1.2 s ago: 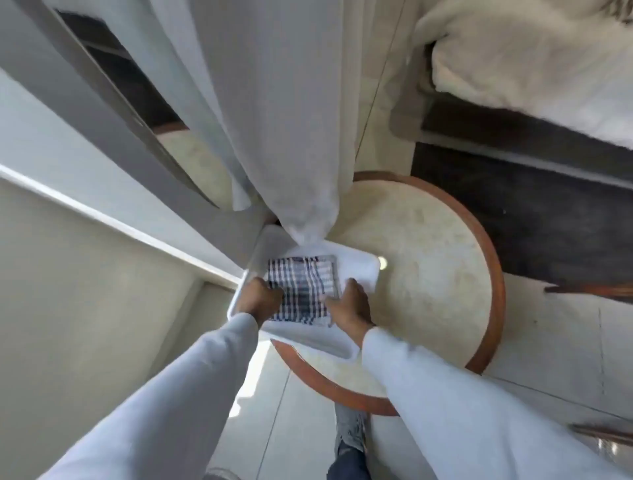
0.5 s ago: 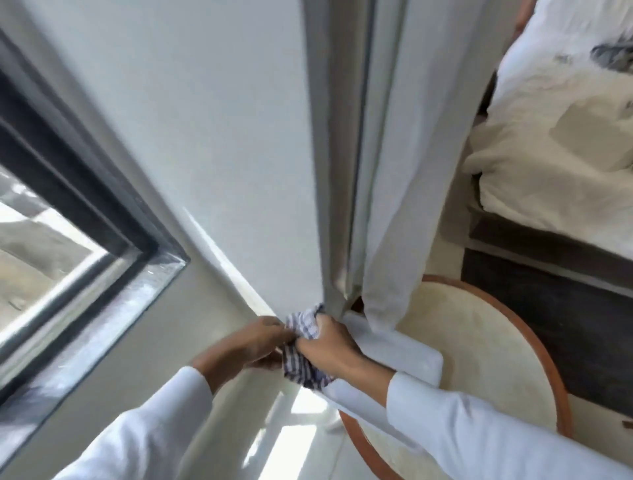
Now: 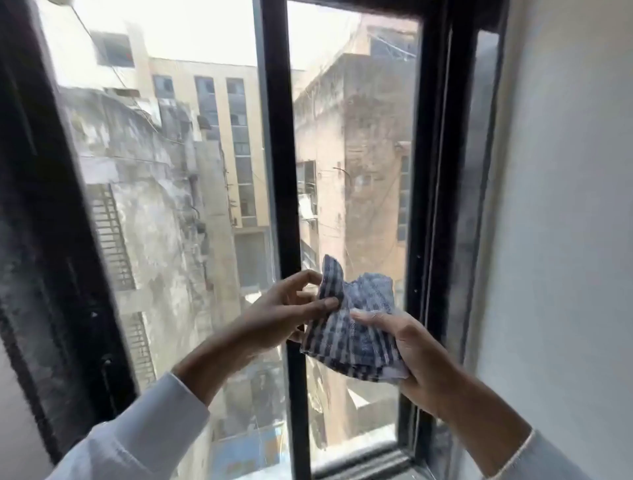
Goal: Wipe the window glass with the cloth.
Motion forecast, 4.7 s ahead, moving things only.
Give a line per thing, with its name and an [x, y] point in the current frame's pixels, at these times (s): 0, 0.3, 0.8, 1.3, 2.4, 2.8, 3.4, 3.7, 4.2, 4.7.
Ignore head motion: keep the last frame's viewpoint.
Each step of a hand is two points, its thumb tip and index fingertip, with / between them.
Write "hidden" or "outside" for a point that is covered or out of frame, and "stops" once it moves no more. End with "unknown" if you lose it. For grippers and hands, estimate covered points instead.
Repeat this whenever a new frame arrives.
checkered cloth: [352, 327] [232, 227] [172, 193] [200, 233] [194, 226] [278, 222] [343, 166] [330, 193] [346, 189] [374, 179]
left hand: [331, 303]/[330, 298] [151, 217]/[135, 195] [86, 214]/[43, 175] [88, 214]/[47, 174] [94, 214]/[47, 176] [250, 219]/[229, 155] [288, 240]/[287, 168] [286, 241]/[287, 170] [313, 256]/[292, 172] [315, 258]/[298, 171]
right hand: [349, 317]/[338, 307] [255, 242]/[237, 219] [181, 223]/[181, 180] [188, 271]/[198, 226] [198, 257]/[186, 222] [292, 251]/[284, 214] [331, 183]/[348, 146] [309, 211]/[316, 179] [331, 209]/[347, 169] [354, 193]/[369, 169]

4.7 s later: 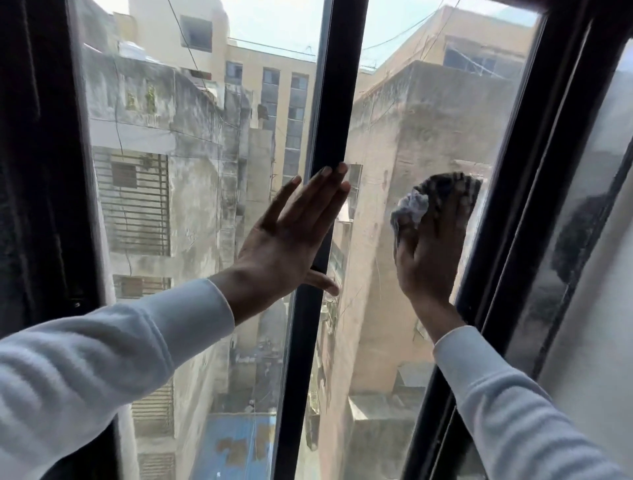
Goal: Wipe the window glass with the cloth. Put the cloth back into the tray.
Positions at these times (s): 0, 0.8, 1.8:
checkered cloth: [435, 203] [403, 276] outside
left hand: [341, 288]/[341, 177] [363, 237]/[356, 213] outside
right hand: [406, 216]/[430, 189] [427, 242]/[391, 247] outside

